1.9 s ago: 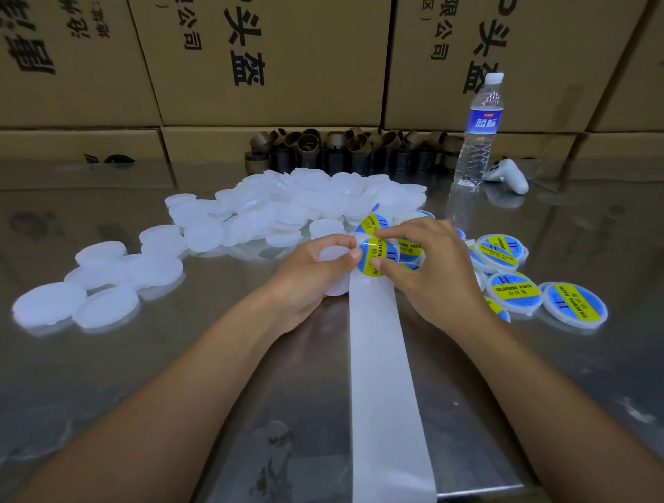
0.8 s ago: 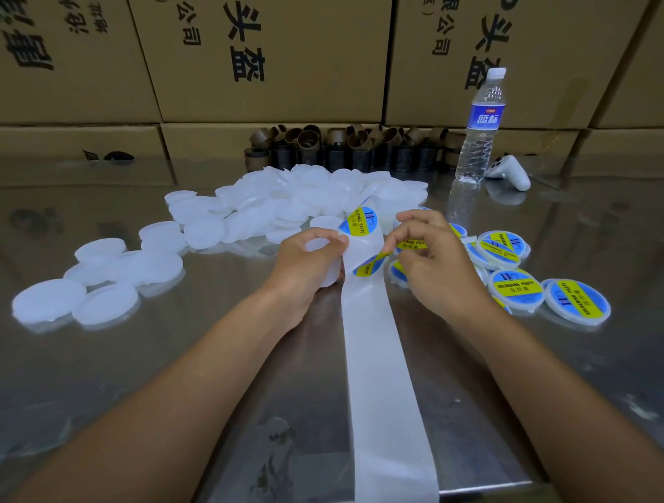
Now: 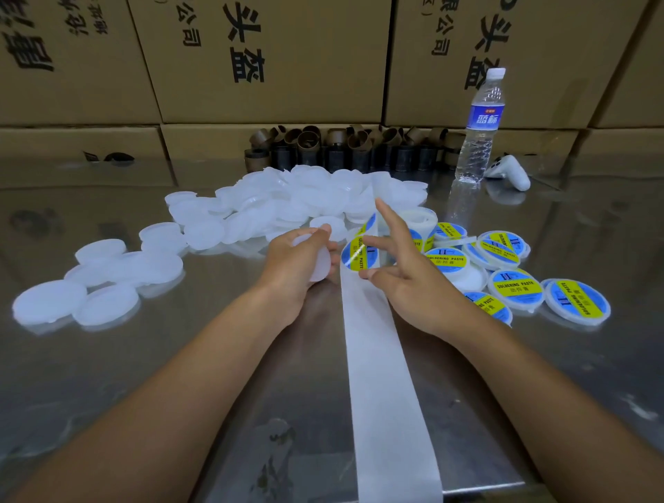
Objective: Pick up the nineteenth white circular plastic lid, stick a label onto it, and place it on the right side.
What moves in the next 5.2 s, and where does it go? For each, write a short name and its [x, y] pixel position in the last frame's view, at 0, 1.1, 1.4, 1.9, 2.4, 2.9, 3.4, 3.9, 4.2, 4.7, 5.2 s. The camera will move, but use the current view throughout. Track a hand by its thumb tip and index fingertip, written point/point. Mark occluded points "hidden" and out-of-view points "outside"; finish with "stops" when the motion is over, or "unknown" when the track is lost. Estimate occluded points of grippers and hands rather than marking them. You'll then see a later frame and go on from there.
white circular plastic lid: [314, 258] [349, 277] [350, 278] [351, 278] [354, 278] [364, 274] [365, 276] [359, 272] [363, 260] [363, 260] [372, 254]
round blue and yellow label: [376, 194] [360, 250] [353, 274] [355, 278] [357, 278] [365, 273] [366, 276] [359, 272] [363, 260] [363, 260] [372, 254]
left hand: [328, 228]/[331, 234] [332, 222]/[386, 241] [331, 222]/[387, 250] [336, 221]/[392, 257] [340, 219]/[395, 245] [385, 285]/[399, 265] [373, 288]/[393, 266] [375, 255]/[391, 255] [363, 229]/[389, 236] [358, 228]/[386, 234] [377, 259]/[387, 255]
right hand: [365, 266]/[369, 192] [369, 250]/[354, 226] [356, 271]/[331, 256] [356, 276]/[331, 261] [357, 275]/[332, 255] [361, 265]/[342, 251] [360, 258]/[368, 224] [380, 239]/[376, 236] [371, 235]/[373, 243] [368, 251]/[366, 245] [382, 231]/[377, 239]

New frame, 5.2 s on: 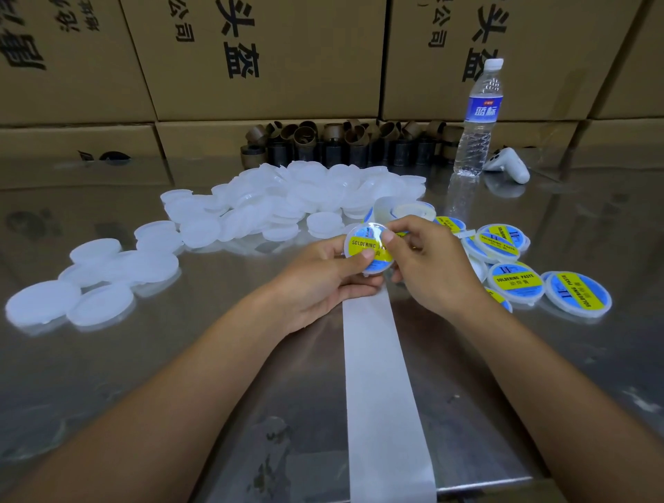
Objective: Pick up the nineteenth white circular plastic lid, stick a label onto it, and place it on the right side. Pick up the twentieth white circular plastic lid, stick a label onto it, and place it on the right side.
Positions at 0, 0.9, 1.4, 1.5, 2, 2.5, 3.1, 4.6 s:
white circular plastic lid: [369, 249] [412, 209] [490, 230] [474, 233] [467, 234] stops
round blue and yellow label: [369, 249] [412, 209] [492, 229] [474, 232] [467, 232] stops
round blue and yellow label: hidden [383, 266] [364, 255] [362, 255] [361, 255] [360, 259] [357, 260] hidden
long white label backing strip: [378, 373] [392, 373] [367, 366] [368, 368] [368, 365] [369, 366] [364, 347] [388, 364]
left hand: [374, 254]/[385, 249] [387, 271]/[384, 255] [357, 256]/[365, 247] [355, 256]/[365, 247] [350, 253]/[359, 247] [329, 237]/[335, 234] [327, 213]/[314, 207] [345, 233]/[362, 230]
right hand: [379, 226]/[375, 233] [421, 207]/[420, 196] [466, 221]/[484, 213] [456, 224]/[469, 212] [394, 245]/[392, 222] [368, 274]/[365, 235] [366, 269]/[355, 263] [368, 234]/[371, 266]

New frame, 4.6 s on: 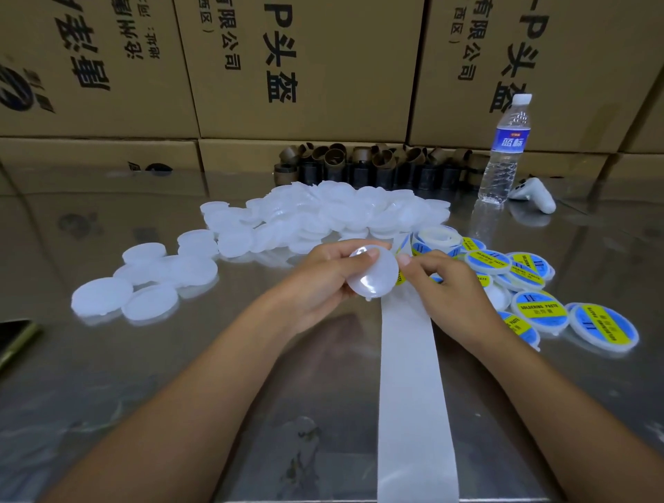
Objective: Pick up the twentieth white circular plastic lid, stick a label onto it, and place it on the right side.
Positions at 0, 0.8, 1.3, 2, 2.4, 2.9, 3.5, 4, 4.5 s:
white circular plastic lid: [372, 272] [361, 291] [361, 286] [363, 285] [358, 291] [354, 280] [343, 266] [387, 287] [378, 284]
round blue and yellow label: hidden [402, 262] [396, 269] [396, 264] [389, 278] [443, 223] [426, 198] [411, 209] [418, 216]
round blue and yellow label: hidden hidden [415, 238] [409, 236] [405, 241] [398, 240] [389, 261] hidden hidden
long white label backing strip: [411, 379] [413, 369] [409, 369] [414, 368] [406, 368] [407, 364] [410, 376] stops
left hand: [375, 252]/[391, 250] [382, 258]/[394, 271] [386, 271]/[393, 262] [387, 272]/[396, 259] [381, 252]/[394, 267] [370, 257]/[380, 263] [351, 238]/[359, 238] [375, 231]/[409, 265] [363, 231]/[393, 261]
right hand: [396, 254]/[397, 284] [400, 277]/[404, 240] [402, 264]/[403, 239] [403, 259]/[402, 244] [399, 270]/[397, 265] [436, 217]/[431, 267] [396, 254]/[409, 198] [409, 230]/[410, 207] [413, 245]/[428, 211]

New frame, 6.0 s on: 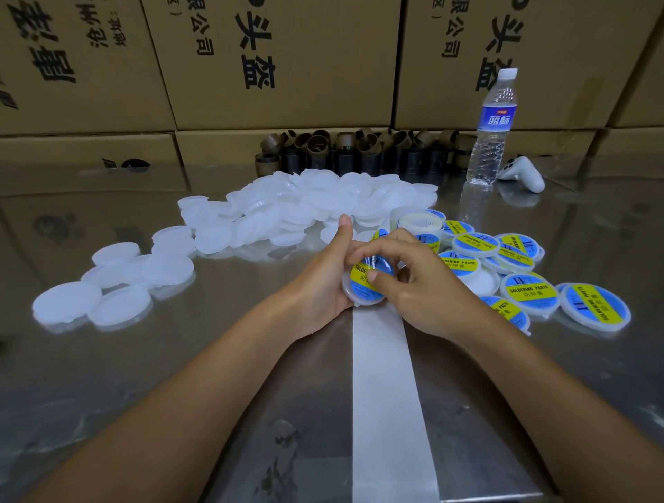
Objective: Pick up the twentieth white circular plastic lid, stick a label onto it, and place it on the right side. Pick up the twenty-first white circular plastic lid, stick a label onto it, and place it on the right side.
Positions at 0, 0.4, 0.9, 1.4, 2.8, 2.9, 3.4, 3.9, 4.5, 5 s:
white circular plastic lid: [366, 280] [366, 280] [367, 281] [367, 281] [368, 281] [368, 279] [363, 269] [363, 253] [378, 233] [411, 214]
round blue and yellow label: [369, 278] [369, 279] [370, 279] [369, 280] [367, 281] [368, 279] [363, 268] [363, 253] [378, 233] [411, 215]
left hand: [348, 219]/[400, 259] [348, 219]/[396, 260] [348, 219]/[395, 259] [353, 218]/[402, 270] [367, 258]/[388, 262] [365, 255]/[387, 260] [372, 249]/[389, 255] [363, 234]/[380, 238] [364, 242]/[377, 237] [332, 232]/[333, 221]
right hand: [361, 271]/[342, 261] [364, 274]/[340, 262] [363, 275]/[340, 262] [363, 277]/[341, 262] [379, 255]/[368, 238] [375, 251]/[376, 237] [375, 246]/[387, 259] [371, 248]/[377, 266] [378, 244]/[388, 210] [426, 218]/[418, 189]

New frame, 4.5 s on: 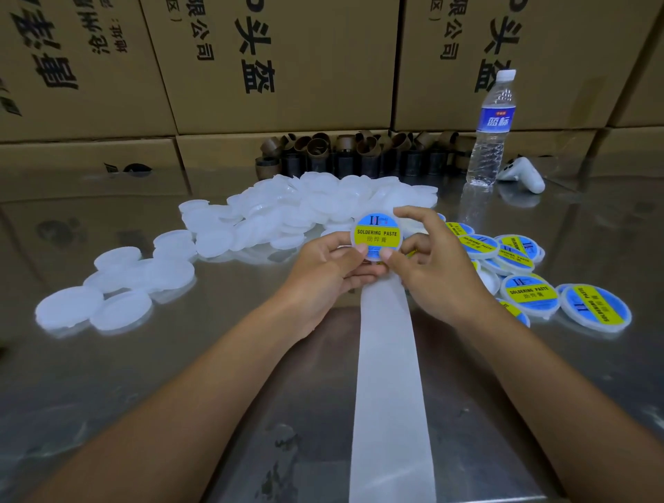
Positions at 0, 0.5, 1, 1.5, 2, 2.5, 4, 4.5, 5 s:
white circular plastic lid: [377, 236] [409, 217] [495, 221] [501, 231] [507, 242] [514, 254] stops
white circular plastic lid: hidden [370, 245] [370, 245] [370, 245] [359, 257] [360, 221] [370, 258] [361, 255] [351, 254]
round blue and yellow label: [377, 236] [409, 217] [495, 219] [501, 230] [507, 241] [514, 253] stops
left hand: [363, 245]/[376, 240] [332, 235]/[333, 224] [347, 262]/[344, 236] [357, 255]/[360, 228] [355, 261]/[352, 269] [335, 213]/[357, 214] [358, 214]/[396, 237] [362, 234]/[375, 231] [351, 231]/[357, 222]
right hand: [377, 247]/[387, 213] [425, 221]/[417, 192] [501, 230]/[514, 222] [496, 235]/[495, 219] [482, 232]/[486, 217] [396, 231]/[390, 226] [383, 238]/[376, 243] [400, 235]/[399, 232] [390, 256]/[393, 240]

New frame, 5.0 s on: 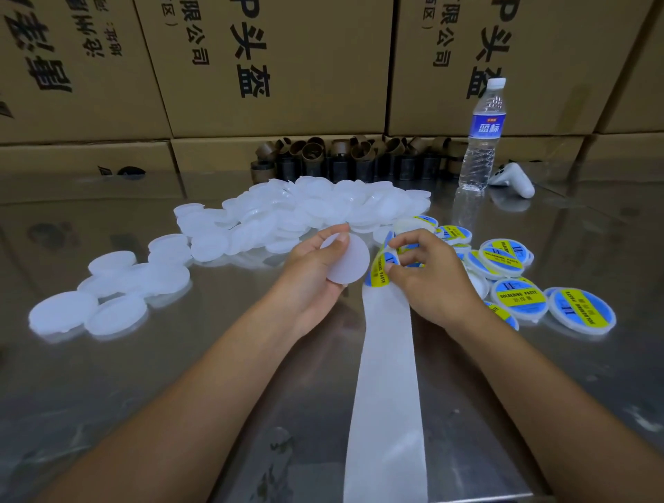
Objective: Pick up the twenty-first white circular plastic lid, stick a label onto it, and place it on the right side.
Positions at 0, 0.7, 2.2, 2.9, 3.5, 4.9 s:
white circular plastic lid: [345, 258] [351, 286] [344, 287] [330, 264] [363, 269] [372, 274]
round blue and yellow label: [380, 269] [378, 251] [376, 274] [416, 194] [379, 244] [374, 272]
long white label backing strip: [387, 379] [407, 374] [394, 375] [409, 381] stops
left hand: [346, 236]/[351, 227] [369, 251]/[383, 257] [359, 252]/[373, 258] [331, 231]/[337, 234] [342, 218]/[386, 240] [350, 219]/[397, 248]
right hand: [384, 260]/[386, 245] [382, 247]/[393, 237] [378, 234]/[386, 264] [415, 223]/[422, 195] [386, 238]/[374, 219] [367, 268]/[345, 256]

